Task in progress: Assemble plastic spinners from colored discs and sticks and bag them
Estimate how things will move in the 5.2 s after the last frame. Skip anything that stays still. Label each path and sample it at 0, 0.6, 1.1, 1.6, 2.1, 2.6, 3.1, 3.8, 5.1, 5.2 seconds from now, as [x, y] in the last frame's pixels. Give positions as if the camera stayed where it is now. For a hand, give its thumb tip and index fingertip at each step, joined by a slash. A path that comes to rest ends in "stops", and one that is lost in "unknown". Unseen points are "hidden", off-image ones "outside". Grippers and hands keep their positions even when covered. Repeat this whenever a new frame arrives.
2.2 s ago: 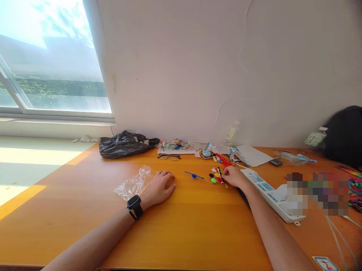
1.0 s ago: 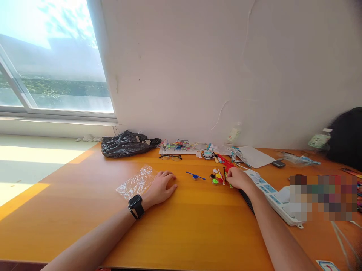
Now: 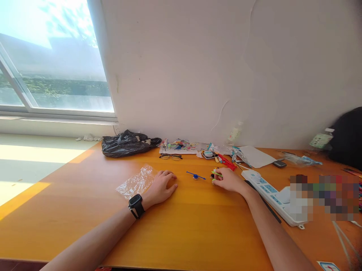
green plastic disc: [214, 181] [185, 190] stops
green plastic stick: [216, 174] [188, 186] [184, 186] [180, 189] [181, 190] [181, 190] [182, 191] [183, 190] [187, 189] [189, 192]
left hand: [177, 184]/[177, 183] [181, 182]/[184, 178] [182, 186]/[182, 189] [176, 190]/[178, 192] [183, 191]/[180, 195] [183, 191]/[181, 196] [184, 192]/[181, 196] [184, 191]/[181, 195] [183, 188]/[184, 191] [183, 188]/[184, 192]
right hand: [215, 182]/[218, 181] [185, 192]/[188, 192] [186, 188]/[182, 191] [187, 190]/[186, 190] [187, 191]/[187, 192] [185, 191]/[187, 192] [186, 193]/[188, 193] [189, 188]/[188, 189] [196, 176]/[194, 188] [195, 177]/[193, 189]

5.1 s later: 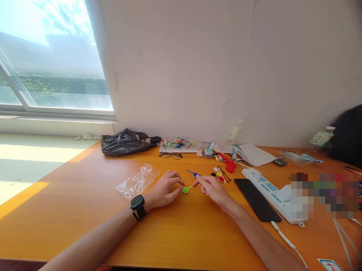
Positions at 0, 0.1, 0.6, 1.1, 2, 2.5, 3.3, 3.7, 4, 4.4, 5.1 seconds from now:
left hand: [183, 187]/[185, 190] [184, 187]/[185, 191] [184, 188]/[185, 190] [185, 190]/[188, 192] [183, 196]/[189, 192] [184, 196]/[188, 194] [184, 191]/[187, 186] [185, 191]/[186, 193] [184, 189]/[184, 191] [183, 185]/[184, 187] [177, 173]/[178, 175]
right hand: [196, 175]/[194, 187] [195, 175]/[194, 188] [195, 176]/[192, 189] [195, 176]/[193, 187] [195, 176]/[194, 185] [196, 176]/[195, 184] [199, 173]/[203, 192] [192, 186]/[192, 183] [187, 189]/[184, 188] [185, 189]/[184, 189] [191, 188]/[191, 191]

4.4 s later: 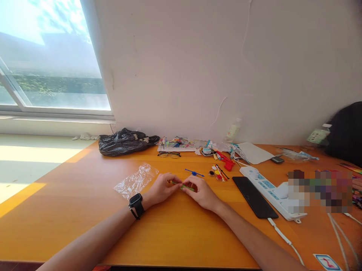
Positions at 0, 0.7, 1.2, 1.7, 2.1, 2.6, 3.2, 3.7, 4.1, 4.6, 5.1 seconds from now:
green plastic disc: [184, 187] [187, 187] [187, 187] [188, 186] [188, 186] [190, 184] [190, 179] stops
green plastic stick: [185, 186] [184, 185] [185, 184] [187, 185] [187, 185] [190, 180] [188, 176] stops
left hand: [181, 184]/[182, 186] [174, 172]/[176, 174] [177, 178]/[179, 177] [176, 175]/[178, 176] [177, 176]/[179, 177] [177, 177]/[179, 178] [178, 178]/[180, 179] [178, 181]/[180, 179] [177, 181]/[180, 179] [177, 175]/[174, 188] [171, 175]/[170, 187]
right hand: [183, 188]/[182, 188] [189, 186]/[189, 189] [189, 184]/[187, 186] [196, 172]/[205, 197] [194, 176]/[198, 188] [191, 192]/[189, 195] [195, 188]/[190, 184] [216, 164]/[210, 159] [246, 164]/[239, 157] [231, 160]/[229, 155] [228, 165]/[224, 163]

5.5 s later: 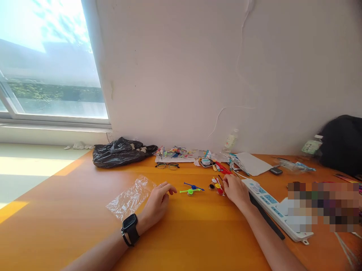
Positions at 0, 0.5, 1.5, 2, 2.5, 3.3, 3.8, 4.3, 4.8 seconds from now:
black plastic disc: [212, 186] [211, 183] [192, 195] [180, 203] [180, 201] [176, 191] [177, 194] [181, 193] [182, 191]
black plastic stick: [221, 179] hidden hidden [188, 199] [196, 182] [171, 188] [173, 191] [177, 191] [180, 188]
left hand: [165, 197]/[176, 198] [182, 207]/[183, 213] [180, 200]/[180, 198] [179, 207]/[180, 202] [179, 205]/[181, 201] [182, 194]/[184, 192] [182, 194]/[183, 195] [180, 188]/[182, 192] [183, 193]/[184, 193]
right hand: [226, 181]/[224, 184] [215, 180]/[212, 179] unknown

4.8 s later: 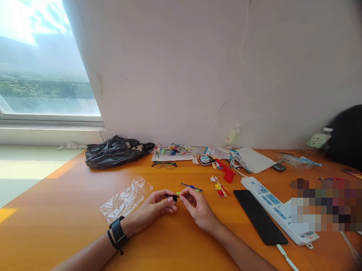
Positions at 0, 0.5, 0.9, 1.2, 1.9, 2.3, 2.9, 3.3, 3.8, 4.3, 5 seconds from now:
black plastic disc: [175, 198] [186, 181] [180, 173] [172, 176] [165, 205] [171, 204] [179, 201] stops
black plastic stick: [173, 196] [176, 190] [175, 187] [177, 191] [177, 203] [177, 201] [187, 194] stops
yellow plastic stick: [221, 189] [221, 189] [221, 189] [221, 189] [221, 189] [221, 189] [219, 184] [217, 181] [218, 178] [213, 187] [206, 185]
left hand: [176, 201]/[177, 199] [175, 193]/[174, 190] [173, 193]/[171, 190] [174, 194]/[174, 193] [178, 205]/[178, 204] [173, 203]/[176, 196] [179, 219]/[183, 217] stops
right hand: [180, 196]/[180, 200] [192, 183]/[189, 201] [193, 181]/[194, 207] [192, 181]/[189, 197] [178, 205]/[177, 204] [184, 201]/[181, 204] [218, 178]/[218, 182] [221, 183]/[219, 185] [220, 179]/[219, 180] [221, 182]/[216, 181] [216, 187]/[209, 181]

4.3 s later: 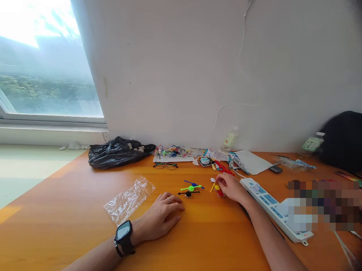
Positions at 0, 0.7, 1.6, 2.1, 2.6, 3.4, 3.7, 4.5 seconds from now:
yellow plastic disc: [217, 187] [212, 186] [208, 179] [182, 202] [173, 215] [171, 208] [169, 204] [171, 202]
yellow plastic stick: [213, 187] [206, 185] [205, 176] [176, 197] [178, 204] stops
left hand: [182, 216]/[186, 215] [181, 216]/[187, 214] [180, 217]/[186, 212] [179, 202]/[177, 185] [176, 216]/[180, 192] [174, 209]/[173, 204] [173, 205]/[173, 204] [175, 206]/[171, 205]
right hand: [221, 182]/[216, 182] [216, 187]/[210, 182] [209, 181]/[209, 180] [185, 207]/[183, 205] [186, 205]/[183, 208] [186, 201]/[182, 203] [184, 203]/[180, 207] [186, 202]/[185, 206]

